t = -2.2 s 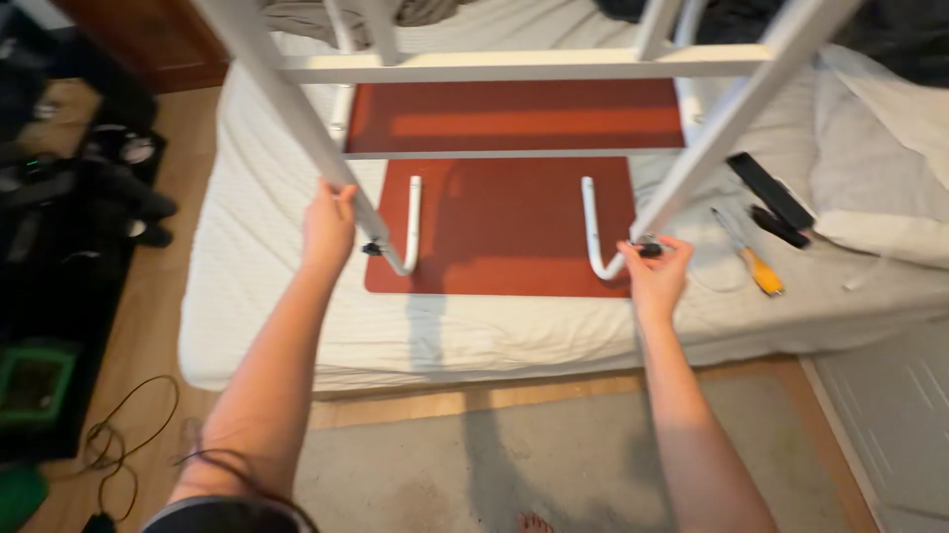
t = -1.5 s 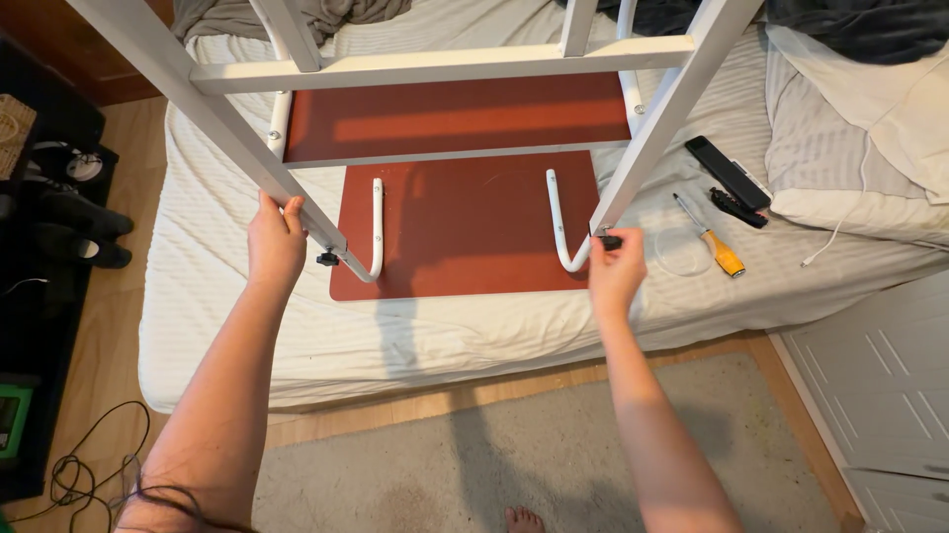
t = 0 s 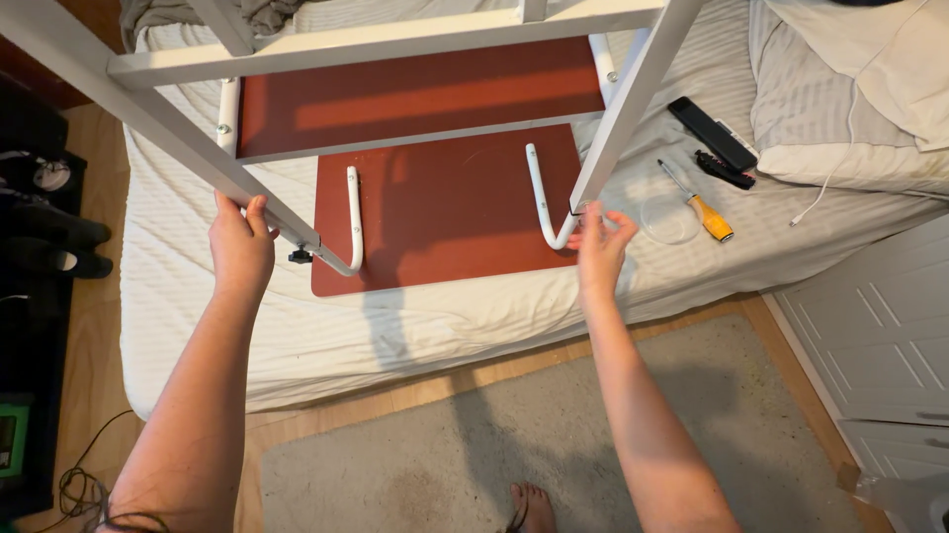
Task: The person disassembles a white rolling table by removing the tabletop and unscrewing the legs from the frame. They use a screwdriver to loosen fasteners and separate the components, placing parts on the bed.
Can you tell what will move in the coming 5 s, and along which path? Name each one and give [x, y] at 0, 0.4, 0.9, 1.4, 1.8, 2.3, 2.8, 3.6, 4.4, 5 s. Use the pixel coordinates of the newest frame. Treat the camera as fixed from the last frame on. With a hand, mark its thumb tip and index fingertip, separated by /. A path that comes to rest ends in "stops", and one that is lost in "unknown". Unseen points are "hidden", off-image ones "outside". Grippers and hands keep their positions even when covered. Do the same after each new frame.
white table frame with red shelf: [420, 95] [419, 95] [423, 94] [419, 87] [435, 83] [431, 91] [430, 108] [414, 110] [407, 112] [405, 112]
black knob screw: [595, 221] [593, 219] [581, 233] [692, 231] [646, 212] stops
black knob screw: [301, 256] [301, 256] [301, 256] [301, 256] [301, 256] [282, 259] [286, 272] [260, 273] [275, 275] [265, 278]
left hand: [260, 196]/[246, 189] [261, 196]/[241, 185] [262, 200]/[241, 192] [263, 195]/[240, 184] [265, 195]/[250, 192] [281, 198]/[250, 172] [286, 184]/[274, 175] [285, 200]/[276, 207] [282, 206]/[277, 214] [277, 206]/[269, 217]
right hand: [584, 211]/[605, 210] [577, 215]/[595, 214] [579, 234]/[583, 221] [679, 229]/[698, 226] [668, 221]/[690, 213] [331, 252]/[321, 263] [324, 248]/[319, 261] [302, 255]/[323, 263] [319, 255]/[329, 264] [309, 255]/[318, 261]

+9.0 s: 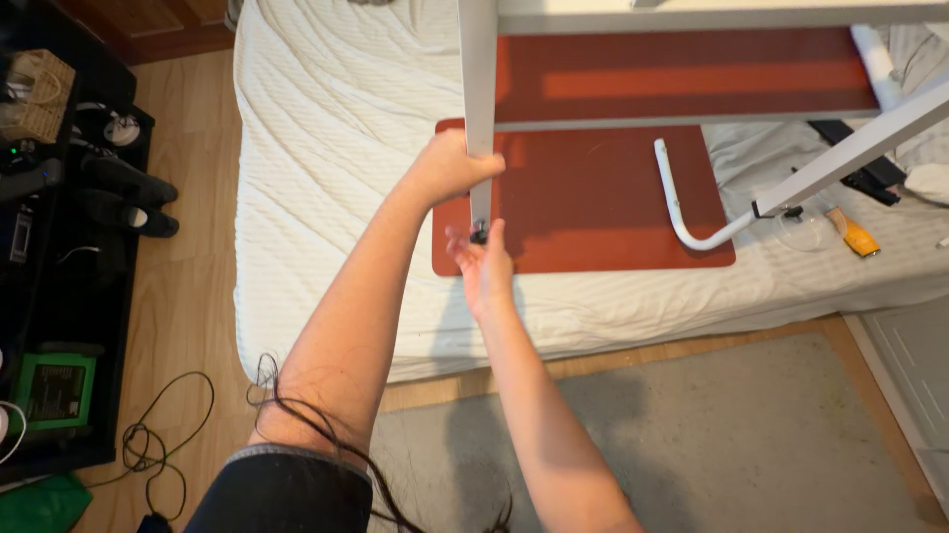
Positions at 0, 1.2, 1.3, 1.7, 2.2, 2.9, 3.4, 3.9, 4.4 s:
white table frame with red shelf: [679, 76] [678, 75] [678, 75] [683, 82] [654, 75] [642, 65] [653, 66] [643, 76] [635, 82]
black knob screw: [479, 237] [474, 236] [482, 235] [478, 255] [714, 220] [779, 208] [789, 200] [829, 238] hidden
left hand: [499, 163]/[482, 172] [493, 162]/[477, 174] [493, 162]/[476, 173] [497, 164]/[482, 174] [479, 157]/[475, 161] [488, 141]/[454, 145] [855, 168]/[802, 135] [867, 158]/[824, 149] [854, 165]/[817, 154]
right hand: [488, 224]/[475, 231] [480, 220]/[471, 228] [462, 227]/[475, 232] [469, 252]/[482, 252] [707, 221]/[708, 214] [793, 207]/[787, 204] [802, 206]/[788, 201] [818, 230]/[830, 236] [803, 216]/[808, 177]

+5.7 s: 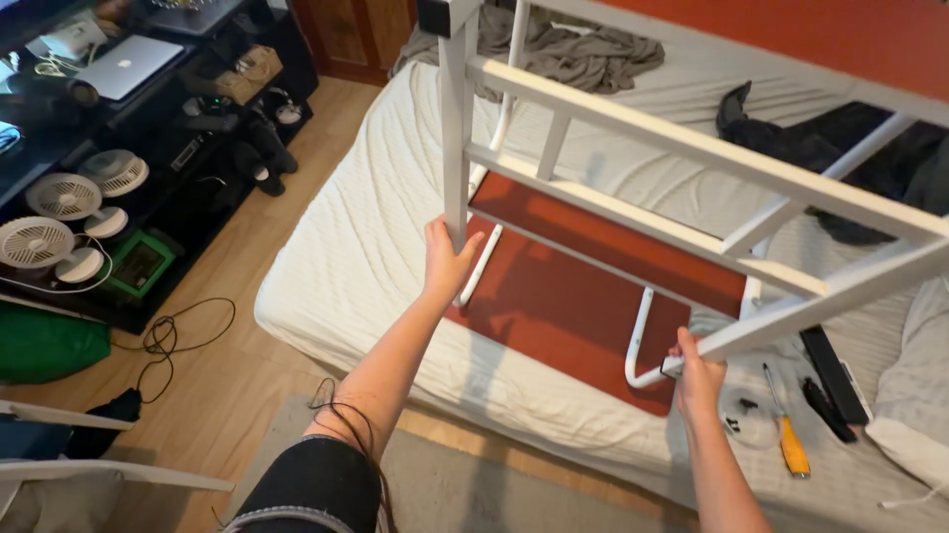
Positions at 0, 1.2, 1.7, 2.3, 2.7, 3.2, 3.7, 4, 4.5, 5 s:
left hand: [476, 234]/[450, 216] [465, 221]/[456, 223] [468, 213]/[459, 215] [469, 216]/[461, 215] [469, 221]/[461, 215] [470, 230]/[465, 216] stops
right hand: [681, 332]/[688, 339] [725, 289]/[726, 300] [728, 291]/[726, 305] [723, 303]/[724, 316] [721, 309]/[722, 320] [715, 319]/[719, 329] [720, 312]/[724, 322] [720, 304]/[722, 315] [719, 296]/[724, 315] [721, 285]/[722, 303]

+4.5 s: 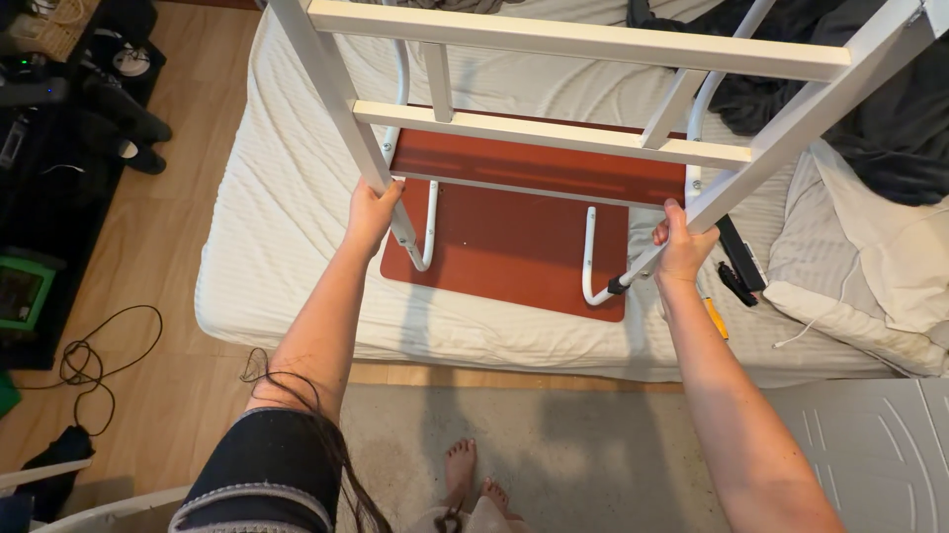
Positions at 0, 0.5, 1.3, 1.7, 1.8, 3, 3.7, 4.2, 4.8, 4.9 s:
white table frame with red shelf: [540, 167] [540, 160] [535, 156] [538, 158] [536, 160] [532, 168] [547, 170] [522, 166] stops
left hand: [402, 185]/[394, 177] [397, 186]/[392, 181] [393, 183]/[385, 174] [394, 184]/[385, 172] [393, 185]/[386, 173] [398, 187]/[385, 170] [402, 233]/[359, 188] [417, 254]/[408, 253] stops
right hand: [670, 202]/[675, 219] [672, 192]/[675, 210] [669, 198]/[672, 213] [674, 206]/[673, 211] [673, 207]/[671, 211] [633, 260]/[663, 271] [355, 181]/[355, 180] [351, 187]/[359, 193] [359, 184]/[373, 192] [361, 185]/[373, 193]

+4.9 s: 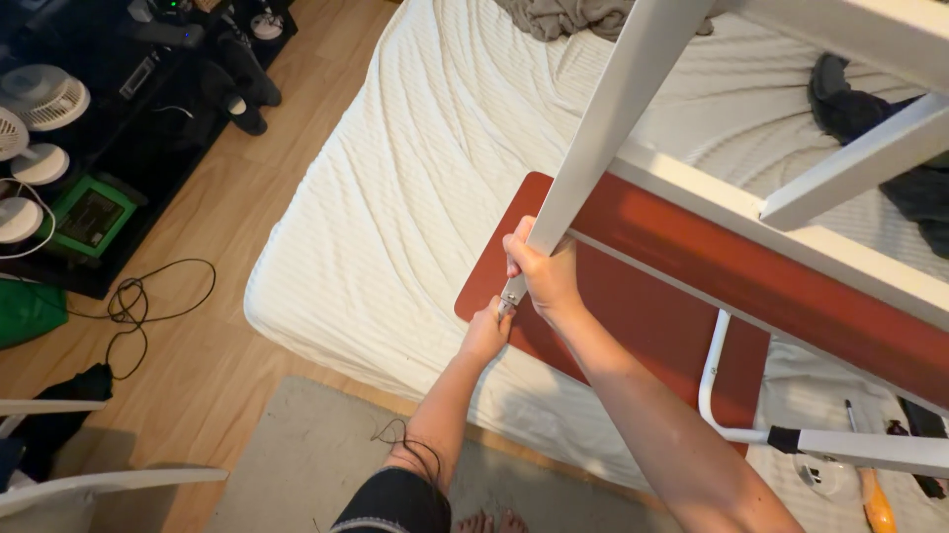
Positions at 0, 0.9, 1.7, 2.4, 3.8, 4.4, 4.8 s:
white table frame with red shelf: [774, 292] [777, 287] [839, 278] [851, 284] [841, 277] [825, 295] [790, 270]
left hand: [511, 309]/[505, 304] [527, 285]/[524, 291] [514, 289]/[512, 291] [515, 290]/[514, 288] [580, 238]/[566, 191] [572, 244]/[564, 224] [555, 243]/[560, 206]
right hand: [509, 235]/[524, 251] [519, 240]/[532, 251] [552, 212]/[571, 231] [566, 215]/[587, 236] [552, 214]/[561, 232] [776, 407]/[804, 371] [937, 453]/[923, 472]

